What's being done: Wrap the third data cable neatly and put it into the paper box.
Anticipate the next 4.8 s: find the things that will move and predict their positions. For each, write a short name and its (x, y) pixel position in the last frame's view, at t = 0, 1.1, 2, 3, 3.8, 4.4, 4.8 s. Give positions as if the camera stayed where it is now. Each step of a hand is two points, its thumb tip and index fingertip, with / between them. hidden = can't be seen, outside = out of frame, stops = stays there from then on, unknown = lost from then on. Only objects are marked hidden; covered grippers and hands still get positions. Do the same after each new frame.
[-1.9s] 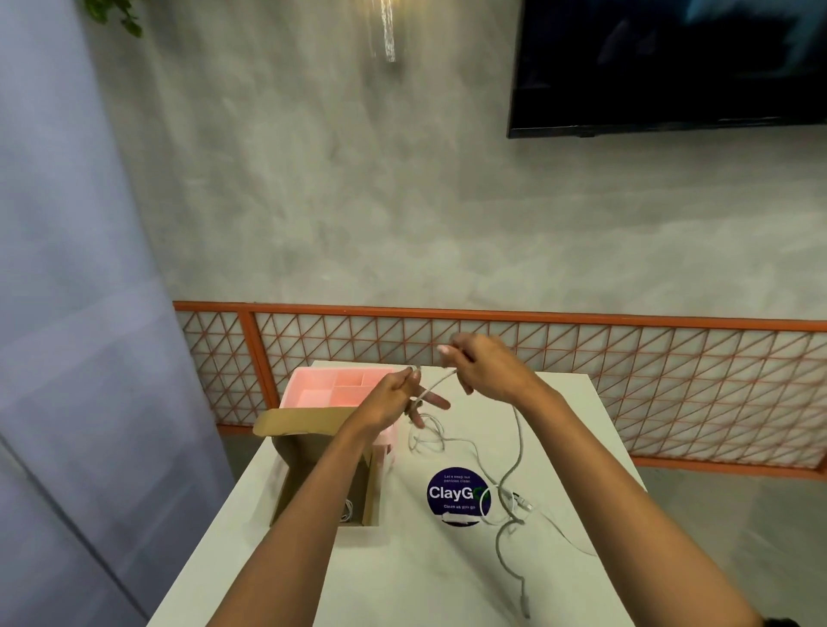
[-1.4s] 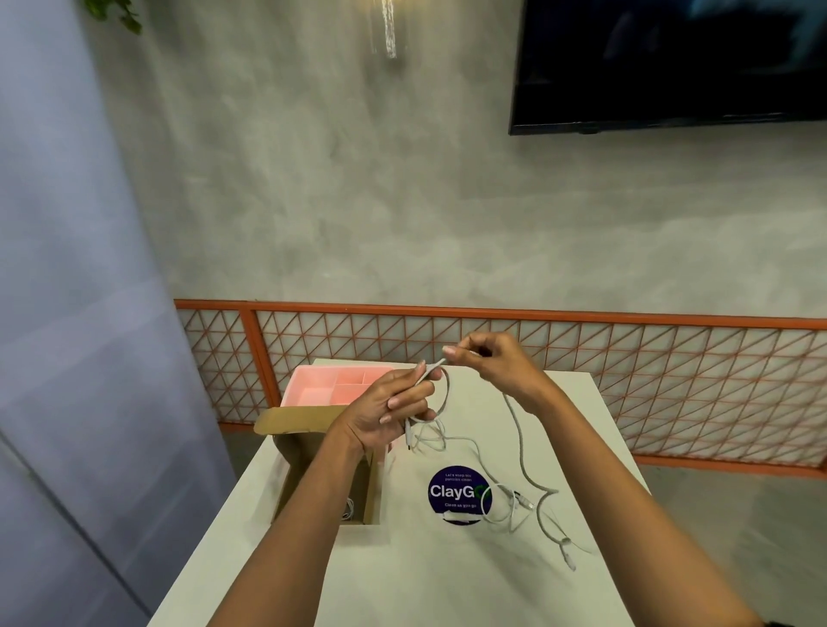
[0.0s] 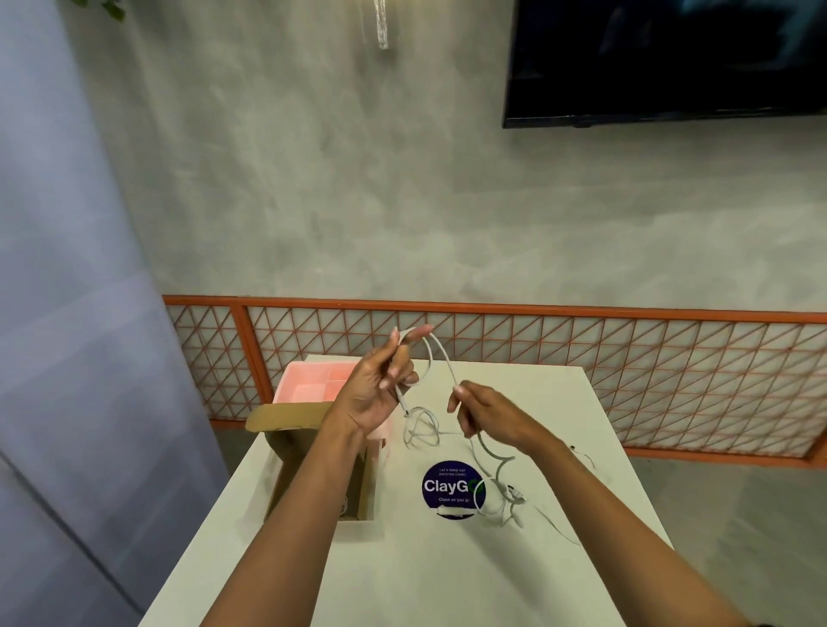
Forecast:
white data cable: (437, 346) (434, 392) (447, 381) (431, 353) (433, 378) stops
left hand: (400, 331)/(432, 331) (443, 360)/(459, 373) (435, 342)/(433, 365) (403, 324)/(396, 345) (422, 353)/(402, 380) (421, 344)/(400, 374) (418, 345)/(407, 376)
right hand: (455, 384)/(452, 412) (453, 322)/(458, 344) (439, 323)/(457, 363) (470, 381)/(463, 393) (489, 315)/(476, 321) (453, 339)/(436, 349) (437, 347)/(411, 375)

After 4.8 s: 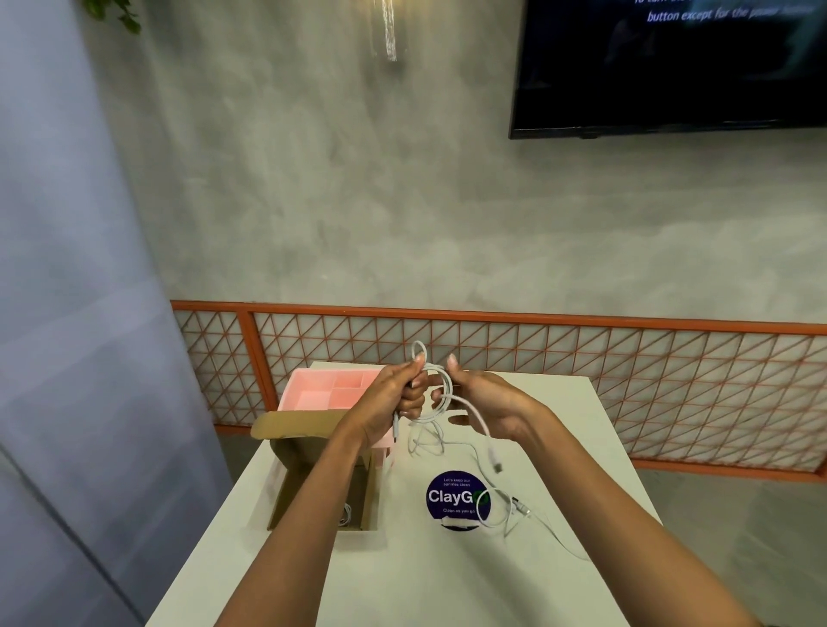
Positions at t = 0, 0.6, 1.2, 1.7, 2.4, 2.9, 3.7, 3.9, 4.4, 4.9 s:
white data cable: (439, 385) (429, 379) (424, 382) (424, 384) (420, 375) (412, 364) (427, 376) (422, 376) (425, 367) (406, 369)
left hand: (424, 354)/(413, 386) (418, 343)/(427, 376) (400, 352)/(398, 379) (407, 348)/(415, 377) (432, 362)/(427, 359) (409, 350)/(410, 352) (427, 353)/(424, 364) (421, 352)/(417, 362) (423, 349)/(418, 357) (412, 348)/(404, 355)
right hand: (443, 356)/(417, 385) (426, 382)/(436, 387) (433, 326)/(448, 349) (423, 370)/(425, 367) (447, 326)/(439, 339) (481, 362)/(468, 351) (428, 376)/(418, 376) (428, 379)/(415, 379) (418, 394)/(411, 379) (423, 355)/(422, 365)

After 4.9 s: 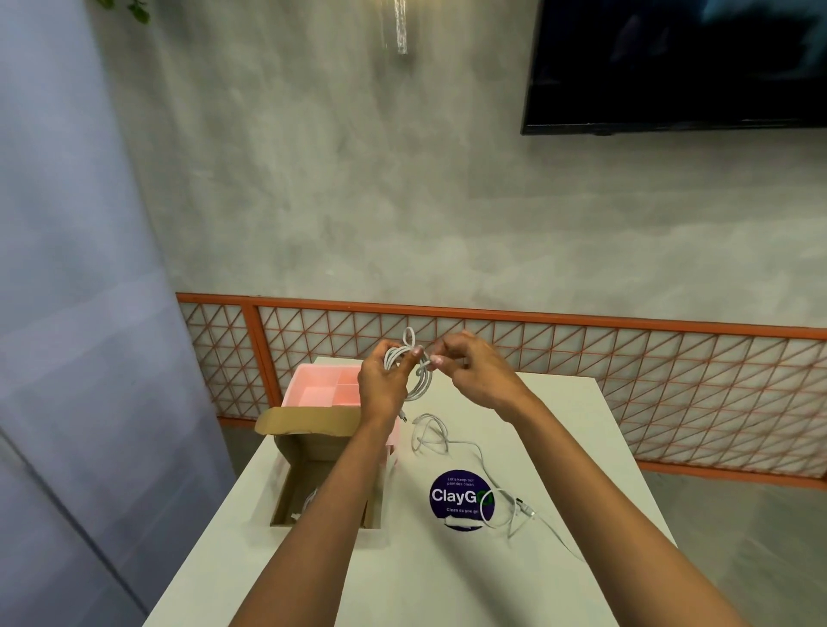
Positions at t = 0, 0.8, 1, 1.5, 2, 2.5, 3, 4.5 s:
white data cable: (413, 368) (425, 383) (424, 384) (431, 369) (442, 365) (449, 374) (415, 352) (425, 365)
left hand: (419, 347)/(412, 353) (431, 358)/(425, 370) (430, 359)/(422, 372) (401, 339)/(424, 352) (416, 335)/(430, 339) (459, 363)/(457, 349) (412, 332)/(407, 325) (430, 346)/(425, 340)
right hand: (431, 355)/(431, 365) (432, 387)/(446, 385) (434, 377)/(445, 381) (459, 349)/(455, 355) (464, 343)/(457, 351) (464, 348)/(455, 357) (487, 351)/(462, 361) (448, 342)/(420, 365)

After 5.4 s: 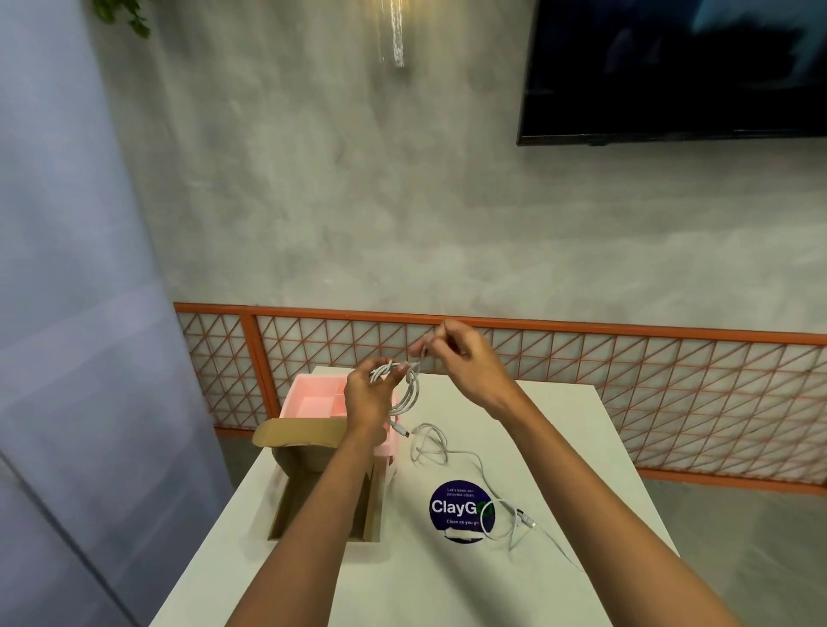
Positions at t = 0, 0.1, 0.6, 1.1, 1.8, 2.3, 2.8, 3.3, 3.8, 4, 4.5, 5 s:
white data cable: (404, 385) (403, 386) (412, 380) (405, 384) (414, 388) (417, 396) (402, 385) (419, 391) (418, 391) (420, 390) (404, 402) (397, 402)
left hand: (405, 364)/(397, 359) (404, 362)/(394, 357) (415, 354)/(411, 356) (408, 359)/(399, 358) (409, 368)/(402, 367) (429, 386)/(433, 379) (413, 367)/(412, 365) (426, 369)/(428, 368) (428, 371)/(427, 370) (428, 368)/(429, 370) (410, 376)/(406, 377) (398, 383)/(396, 383)
right hand: (425, 335)/(428, 354) (434, 323)/(433, 348) (425, 390)/(451, 357) (417, 382)/(418, 387) (448, 377)/(449, 376) (450, 379)/(444, 380) (464, 402)/(457, 399) (443, 380)/(443, 377) (431, 370)/(409, 388) (414, 398)/(410, 387) (439, 384)/(431, 392) (464, 366)/(453, 375)

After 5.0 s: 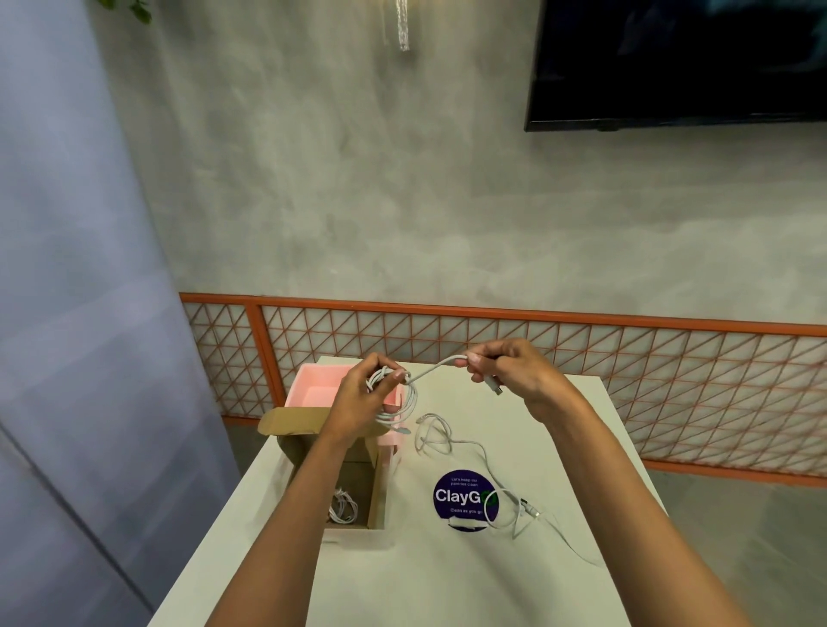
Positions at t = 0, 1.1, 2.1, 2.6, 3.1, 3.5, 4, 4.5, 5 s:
white data cable: (401, 392) (419, 398) (414, 394) (409, 396) (408, 386) (419, 380) (427, 390) (436, 392) (439, 381)
left hand: (402, 373)/(400, 373) (433, 381)/(427, 372) (428, 373)/(422, 367) (415, 375)/(404, 374) (419, 373)/(413, 360) (442, 385)/(428, 359) (445, 378)/(439, 366) (438, 397)/(434, 369) (426, 370)/(419, 367)
right hand: (468, 356)/(457, 365) (448, 393)/(451, 391) (430, 389)/(432, 393) (437, 396)/(433, 399) (473, 392)/(469, 399) (452, 405)/(451, 400) (446, 393)/(446, 401) (452, 399)/(458, 399) (448, 391)/(465, 384)

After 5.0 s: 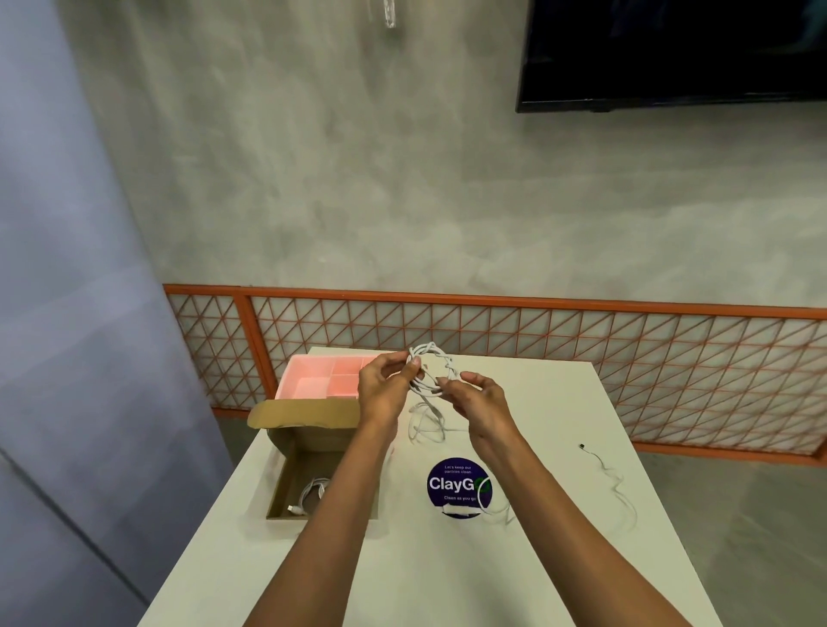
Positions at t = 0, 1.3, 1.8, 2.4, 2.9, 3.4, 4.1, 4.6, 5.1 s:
white data cable: (430, 370) (415, 379) (416, 377) (426, 379) (430, 365) (426, 359) (418, 398) (349, 482) (334, 485)
left hand: (418, 360)/(411, 356) (394, 365)/(397, 365) (408, 350)/(402, 356) (416, 350)/(411, 356) (415, 356)/(399, 363) (411, 367)/(412, 366) (400, 398)/(398, 392) (333, 474)/(331, 476) (331, 494)/(324, 476)
right hand: (440, 380)/(457, 373) (428, 397)/(420, 380) (424, 374)/(424, 377) (417, 379)/(419, 378) (430, 365)/(427, 362) (433, 362)/(422, 361) (439, 393)/(438, 388) (382, 474)/(371, 478) (355, 473)/(352, 476)

